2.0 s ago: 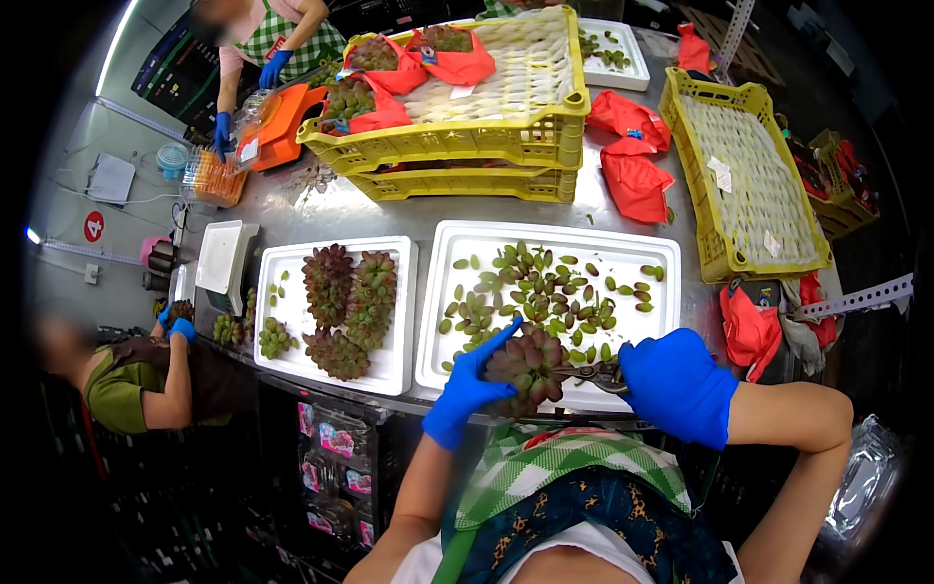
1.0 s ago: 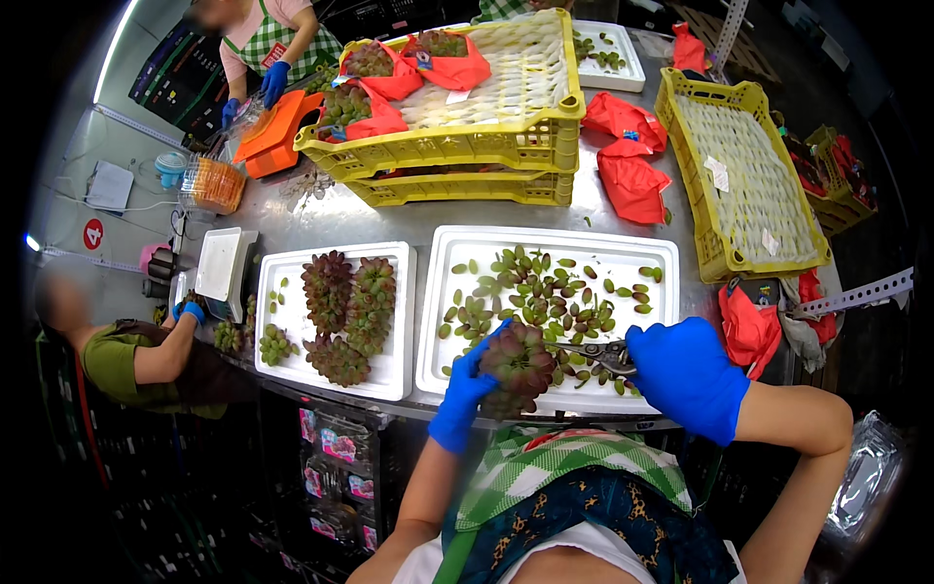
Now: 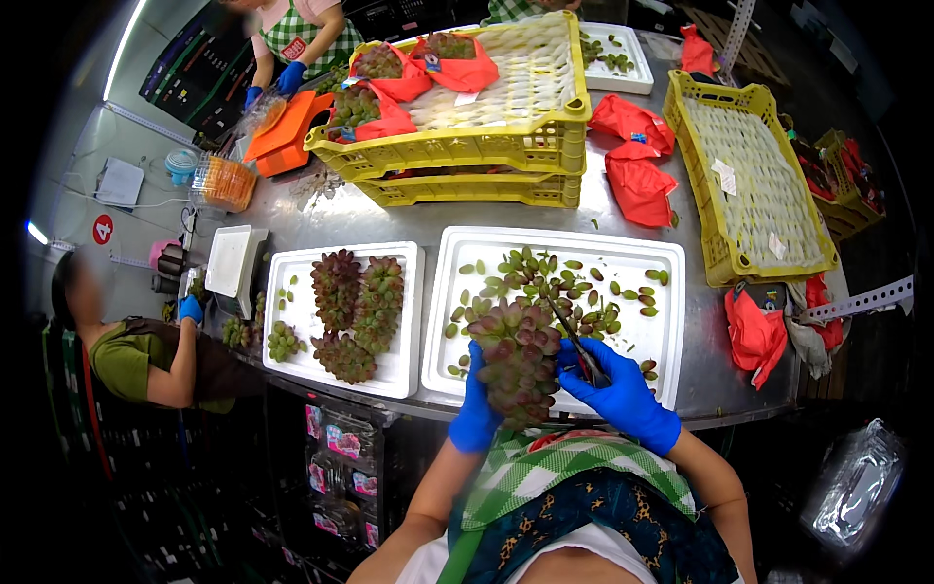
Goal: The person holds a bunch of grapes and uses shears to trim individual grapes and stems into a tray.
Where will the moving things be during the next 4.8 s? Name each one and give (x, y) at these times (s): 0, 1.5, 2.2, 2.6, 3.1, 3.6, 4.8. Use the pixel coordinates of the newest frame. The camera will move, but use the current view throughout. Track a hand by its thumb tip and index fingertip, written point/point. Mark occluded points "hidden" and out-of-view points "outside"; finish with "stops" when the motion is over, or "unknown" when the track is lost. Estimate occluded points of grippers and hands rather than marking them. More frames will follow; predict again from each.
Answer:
red-green grape bunch: (518, 359) (517, 354) (504, 350) (516, 343) (489, 347) (492, 353) (493, 354)
red-handled metal shears: (581, 355) (578, 328) (567, 329) (575, 324) (586, 370) (581, 381) (571, 383)
left hand: (473, 337)/(523, 329) (491, 353)/(541, 329) (467, 331)/(513, 301) (453, 332)/(502, 310) (437, 323)/(477, 293) (439, 339)/(481, 313) (441, 346)/(478, 318)
right hand: (563, 381)/(567, 345) (566, 360)/(553, 348) (542, 368)/(551, 346) (555, 357)/(560, 333) (603, 386)/(591, 349) (608, 402)/(595, 370) (599, 400)/(599, 371)

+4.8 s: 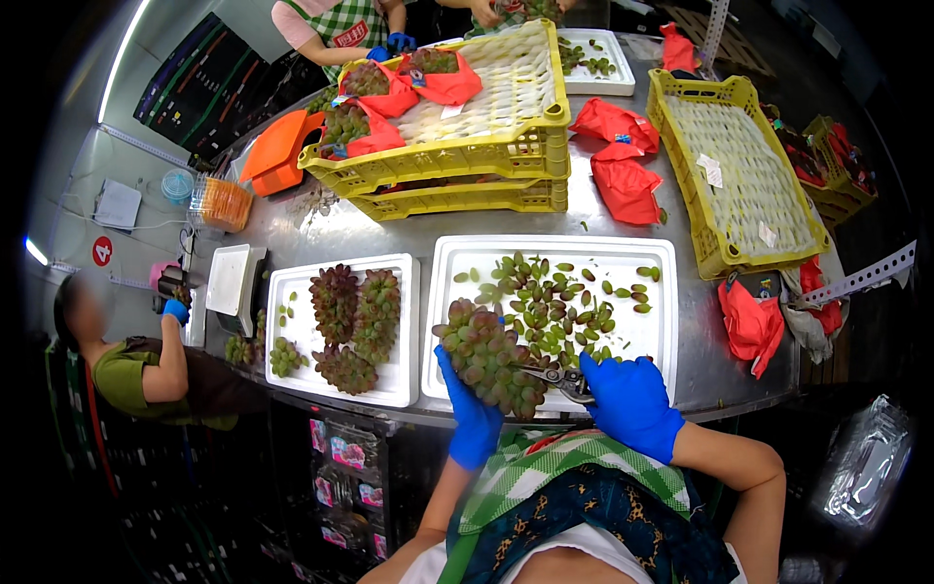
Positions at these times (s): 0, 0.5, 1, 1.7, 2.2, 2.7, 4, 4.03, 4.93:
red-green grape bunch: (489, 358) (492, 356) (496, 355) hidden hidden hidden (561, 357) (563, 356) (577, 363)
red-handled metal shears: (566, 381) (570, 380) (561, 374) (572, 367) (596, 358) (593, 358) (614, 327) (613, 328) (621, 329)
left hand: (438, 352)/(473, 323) (438, 349)/(476, 322) (453, 342)/(482, 316) (564, 286)/(560, 254) (612, 276)/(603, 243) (604, 279)/(592, 245) (526, 328)/(545, 318) (526, 328)/(543, 317) (532, 361)/(560, 346)
right hand: (595, 397)/(593, 367) (590, 398)/(590, 374) (591, 386)/(579, 373) (572, 386)/(575, 361) (581, 383)/(590, 365) (581, 380)/(588, 360) (588, 362)/(597, 321) (590, 360)/(598, 321) (604, 361)/(579, 349)

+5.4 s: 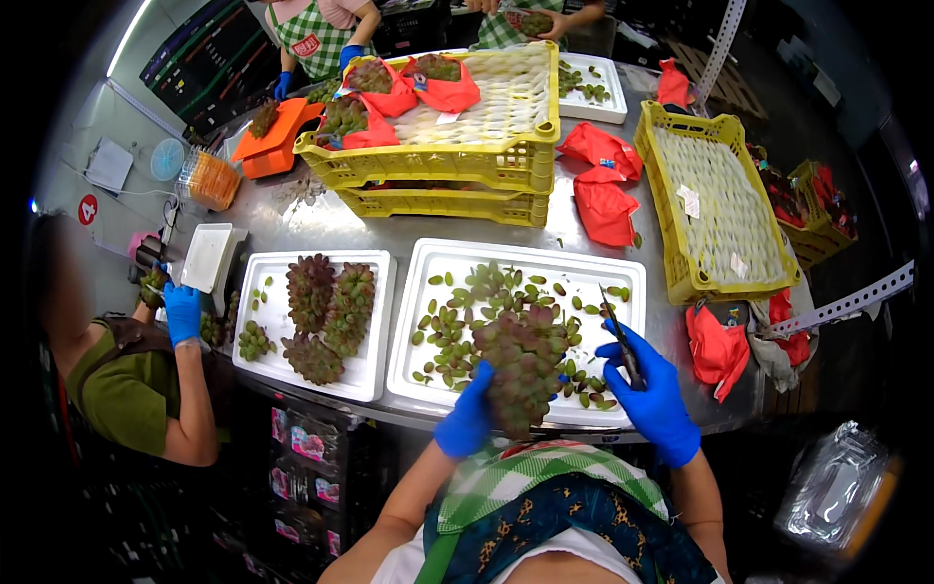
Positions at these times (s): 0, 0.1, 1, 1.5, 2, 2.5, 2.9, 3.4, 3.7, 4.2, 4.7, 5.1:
red-green grape bunch: (521, 366) (530, 364) (531, 383) (535, 385) (528, 382) (533, 388) (536, 391) (535, 389) (531, 385) (536, 387) (536, 389) (528, 381)
red-handled metal shears: (622, 343) (624, 351) (595, 355) (592, 356) (612, 348) (610, 356) (608, 354) (602, 354) (603, 346) (605, 352) (605, 353) (604, 319)
left hand: (484, 359)/(525, 353) (500, 355)/(523, 349) (531, 378)/(527, 365) (538, 383)/(536, 359) (522, 372)/(529, 371) (535, 386)/(531, 364) (540, 395)/(533, 364) (536, 393)/(527, 358) (533, 386)/(527, 362) (535, 389)/(530, 360) (539, 393)/(533, 360) (522, 375)/(526, 362)
right hand: (604, 373)/(611, 328) (613, 375)/(618, 332) (634, 342)/(611, 311) (631, 338)/(629, 334) (647, 361)/(629, 332) (644, 364)/(637, 347) (641, 354)/(633, 344) (634, 355)/(628, 344) (630, 358)/(629, 344) (636, 358)/(630, 343) (636, 353)/(625, 339) (623, 337)/(621, 315)

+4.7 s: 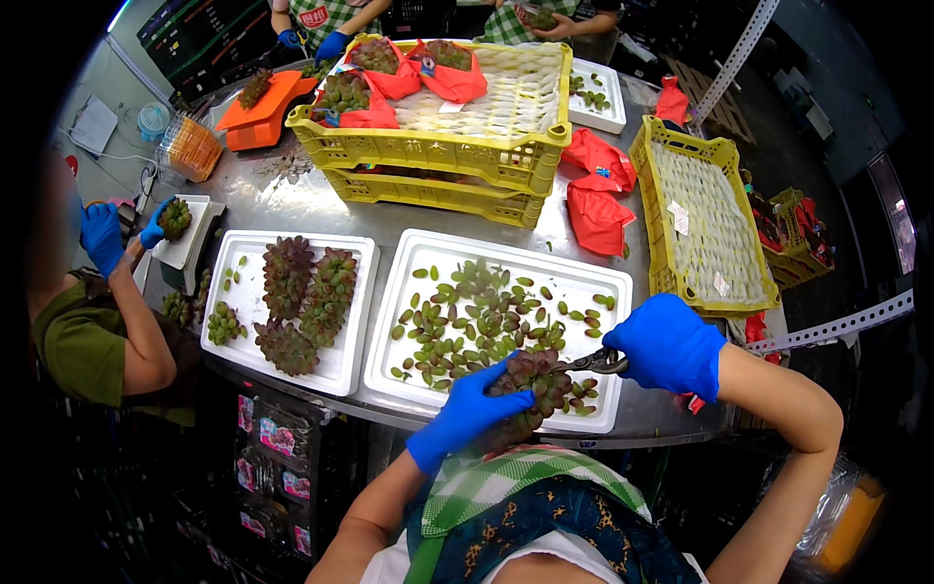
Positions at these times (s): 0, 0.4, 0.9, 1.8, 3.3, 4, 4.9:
red-green grape bunch: (525, 394) (518, 386) (520, 360) (521, 379) (313, 363) (245, 289) (252, 284)
red-handled metal shears: (598, 362) (601, 328) (565, 345) (570, 356) (536, 356) (523, 366) (529, 379)
left hand: (530, 398)/(522, 364) (515, 380)/(516, 365) (518, 372)/(495, 321) (506, 370)/(494, 324) (290, 360)/(303, 327) (238, 288)/(247, 273) (298, 314)/(287, 294)
right hand: (629, 364)/(618, 350) (620, 348)/(618, 326) (553, 363)/(534, 356) (560, 379)/(535, 363) (531, 377)/(522, 354) (521, 383)/(541, 354) (360, 129)/(393, 87)

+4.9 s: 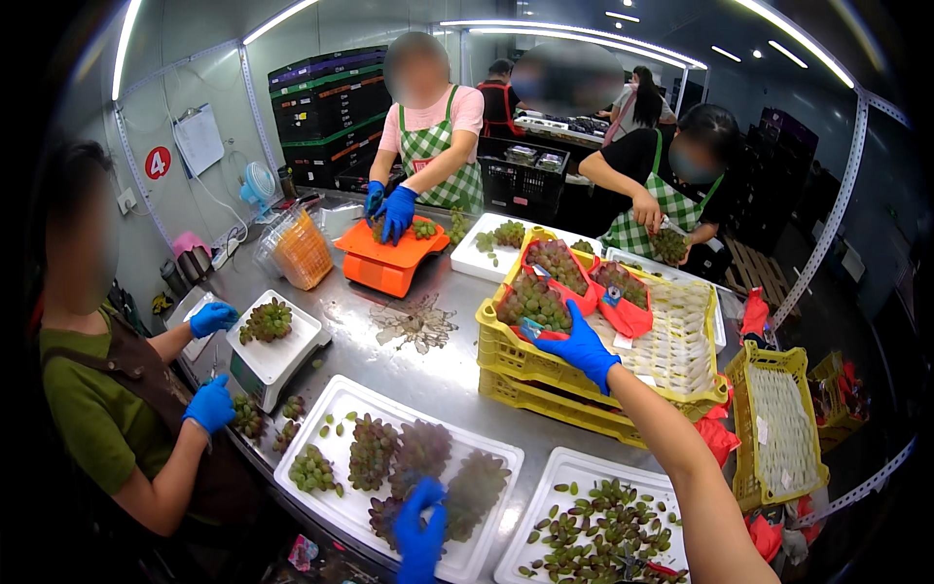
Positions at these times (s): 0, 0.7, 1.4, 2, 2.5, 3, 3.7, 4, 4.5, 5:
red-green grape bunch: (533, 304) (604, 378) (571, 565) (599, 541) (604, 541) (604, 541) (600, 540) (584, 572) (613, 554) (579, 572)
red paper grape bag: (552, 330) (614, 419) (615, 557) (680, 573) (766, 473) (728, 462) (745, 477) stops
left hand: (440, 508)/(427, 484) (524, 525)/(499, 488) (556, 538)/(560, 524) (671, 568)/(669, 531) (597, 563)/(590, 537) (579, 577)/(574, 559) (583, 558)/(590, 553) (551, 567)/(576, 553) (589, 560)/(590, 541) (577, 560)/(604, 535)
right hand: (538, 341)/(566, 300) (645, 408)/(627, 400) (649, 540)/(621, 540) (677, 554)/(662, 540) (758, 466)/(792, 450) (711, 461)/(727, 442) (619, 544)/(617, 522) outside/(619, 561) (639, 579)/(635, 541) (629, 577)/(659, 539)

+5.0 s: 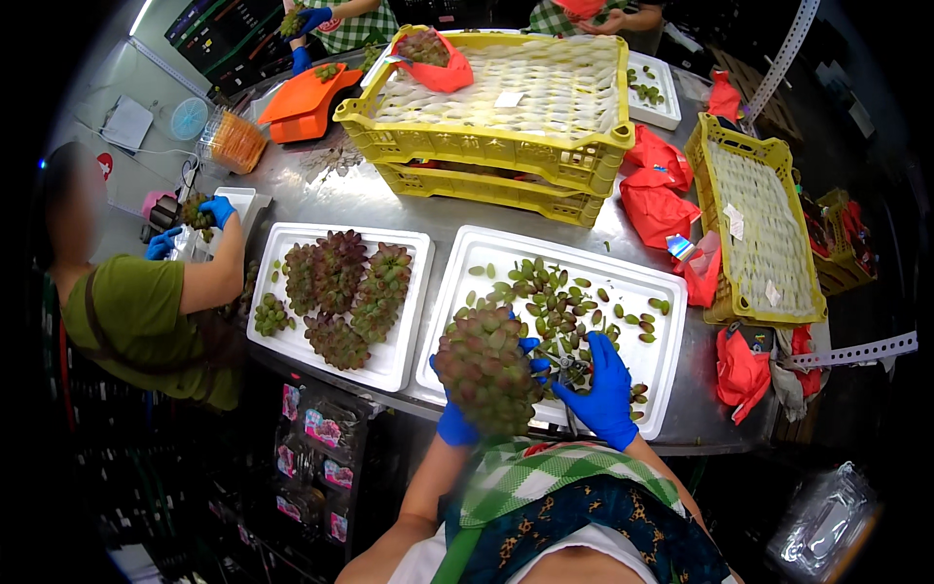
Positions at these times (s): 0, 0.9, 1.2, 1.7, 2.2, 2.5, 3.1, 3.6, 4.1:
red-handled metal shears: (569, 371) (566, 365) (591, 370) (557, 399) (558, 399) (558, 401) (561, 404) (575, 392) (571, 387)
red-green grape bunch: (487, 371) (503, 369) (487, 374) (465, 373) (472, 373) (472, 371) (472, 368) (462, 370) (480, 384)
left hand: (466, 352)/(508, 324) (503, 354)/(519, 324) (493, 361)/(513, 331) (451, 348)/(483, 326) (458, 342)/(480, 321) (454, 350)/(479, 327) (477, 355)/(482, 322) (458, 346)/(480, 322) (471, 357)/(492, 345)
right hand: (562, 387)/(594, 338) (539, 377)/(550, 343) (566, 391)/(577, 347) (578, 421)/(573, 384) (579, 425)/(574, 384) (576, 428)/(574, 392) (567, 425)/(580, 409) (575, 413)/(589, 403) (590, 410)/(591, 380)

